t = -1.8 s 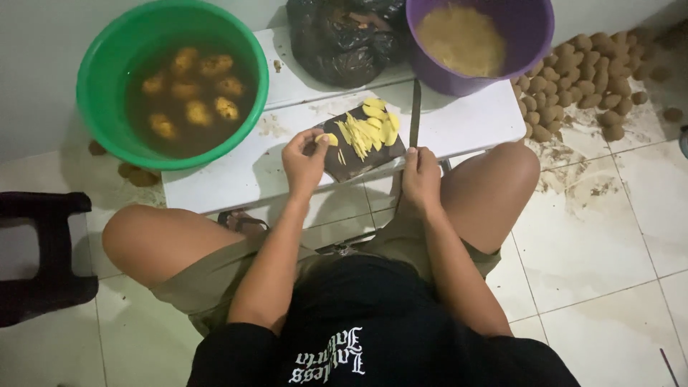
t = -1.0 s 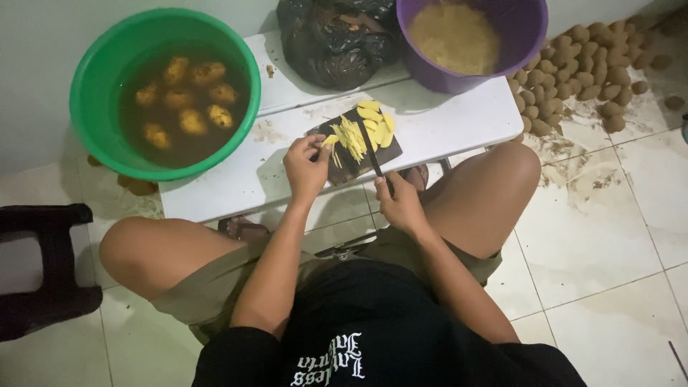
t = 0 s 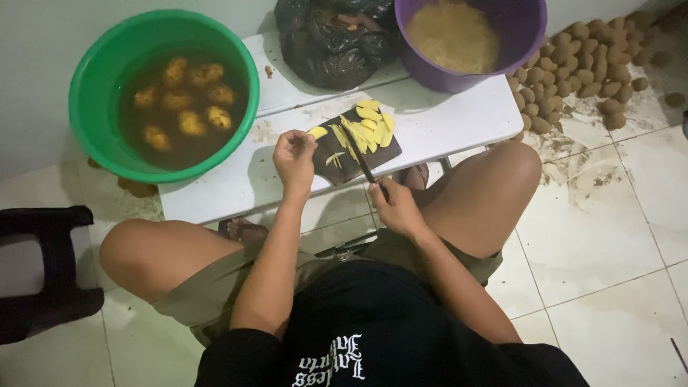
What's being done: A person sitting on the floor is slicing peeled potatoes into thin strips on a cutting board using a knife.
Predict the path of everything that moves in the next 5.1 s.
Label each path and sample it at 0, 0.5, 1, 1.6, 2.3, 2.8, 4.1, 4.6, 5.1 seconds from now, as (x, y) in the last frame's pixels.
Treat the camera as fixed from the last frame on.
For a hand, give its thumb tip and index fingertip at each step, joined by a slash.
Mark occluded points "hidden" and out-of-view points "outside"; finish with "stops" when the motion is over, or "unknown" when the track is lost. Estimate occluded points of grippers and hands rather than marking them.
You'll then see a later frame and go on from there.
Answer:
kitchen knife: (360, 159) (347, 174) (355, 167) (349, 172) stops
yellow potato slice: (317, 132) (308, 146) (320, 151) (327, 155) (332, 149) (321, 149) (337, 158) stops
left hand: (310, 136)/(304, 135) (294, 133)/(296, 127) (316, 155)/(312, 144) (331, 160)/(327, 154) (333, 160)/(330, 151) (325, 155)/(317, 146) (330, 157)/(331, 150) stops
right hand: (376, 185)/(373, 193) (371, 198)/(372, 200) (373, 191)/(373, 195) (366, 195)/(364, 199) (370, 192)/(370, 198) (365, 196)/(364, 200) stops

